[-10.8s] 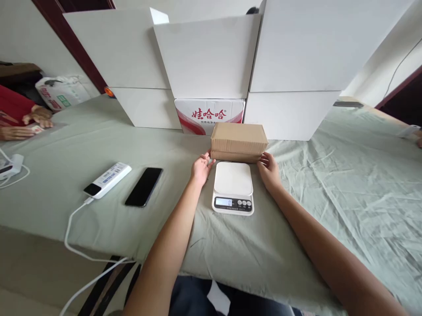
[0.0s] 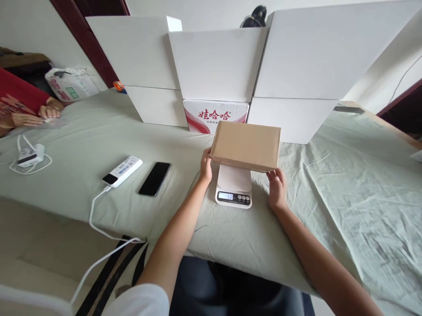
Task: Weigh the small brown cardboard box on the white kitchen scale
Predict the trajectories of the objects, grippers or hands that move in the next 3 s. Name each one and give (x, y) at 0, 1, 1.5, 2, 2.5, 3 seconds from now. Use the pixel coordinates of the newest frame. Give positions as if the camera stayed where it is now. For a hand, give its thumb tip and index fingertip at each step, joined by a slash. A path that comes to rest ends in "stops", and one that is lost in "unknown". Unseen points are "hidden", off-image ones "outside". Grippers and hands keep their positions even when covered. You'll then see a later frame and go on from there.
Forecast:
small brown cardboard box: (245, 146) (247, 145) (246, 145) (248, 136) (242, 140) (240, 142)
left hand: (210, 154)/(215, 152) (211, 156)/(220, 150) (215, 154)/(221, 151) (216, 139)/(223, 137) (219, 147)/(220, 148) (221, 148)/(221, 150)
right hand: (274, 177)/(270, 165) (264, 175)/(267, 161) (263, 174)/(267, 157) (268, 160)/(272, 147) (259, 155)/(262, 148) (254, 160)/(257, 149)

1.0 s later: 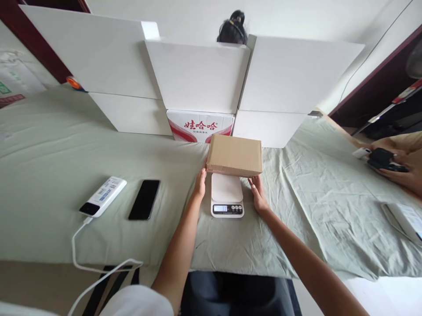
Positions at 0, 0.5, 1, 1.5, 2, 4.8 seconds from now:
small brown cardboard box: (235, 155) (235, 157) (236, 148) (229, 149) (228, 152) (233, 177)
left hand: (202, 170)/(209, 160) (207, 170)/(211, 162) (206, 154)/(212, 149) (208, 158)/(209, 156) (211, 160)/(210, 159) (200, 170)/(195, 180)
right hand: (252, 184)/(253, 169) (252, 185)/(253, 167) (255, 171)/(257, 156) (246, 164)/(248, 155) (242, 169)/(243, 157) (259, 193)/(256, 177)

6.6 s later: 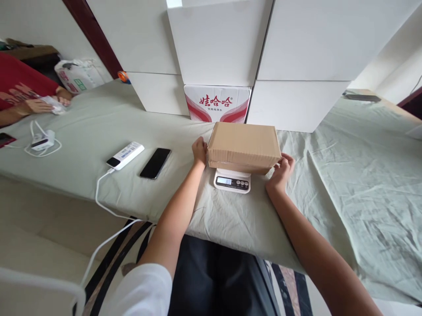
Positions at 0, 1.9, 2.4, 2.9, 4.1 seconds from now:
small brown cardboard box: (243, 147) (243, 147) (243, 147) (244, 138) (246, 130)
right hand: (282, 161)/(281, 157) (278, 158)/(281, 159) (275, 161)/(276, 163) (275, 160)/(271, 156) (261, 144)/(262, 135)

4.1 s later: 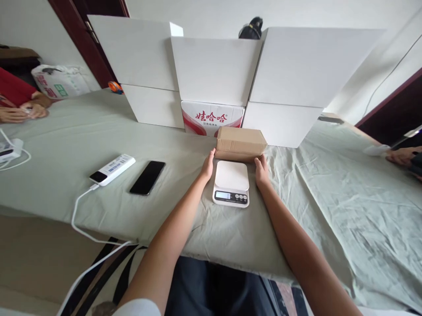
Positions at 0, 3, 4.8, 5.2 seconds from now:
small brown cardboard box: (241, 144) (237, 160) stops
left hand: (211, 151)/(215, 147) (198, 153)/(196, 162) (196, 148)/(198, 159) (198, 148)/(197, 159)
right hand: (256, 158)/(255, 150) (274, 172)/(272, 173) (271, 169)/(274, 172) (270, 169)/(274, 172)

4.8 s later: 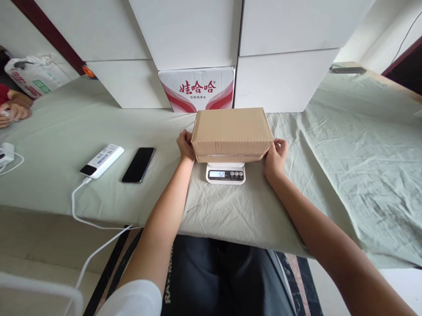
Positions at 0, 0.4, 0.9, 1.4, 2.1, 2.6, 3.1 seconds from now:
small brown cardboard box: (232, 135) (232, 135) (230, 136) (232, 131) (236, 111) (230, 117) (231, 118)
right hand: (269, 139)/(274, 143) (268, 139)/(273, 143) (265, 143)/(264, 151) (266, 145)/(261, 142) (255, 145)/(263, 125) (250, 130)/(248, 132) (251, 129)/(250, 122)

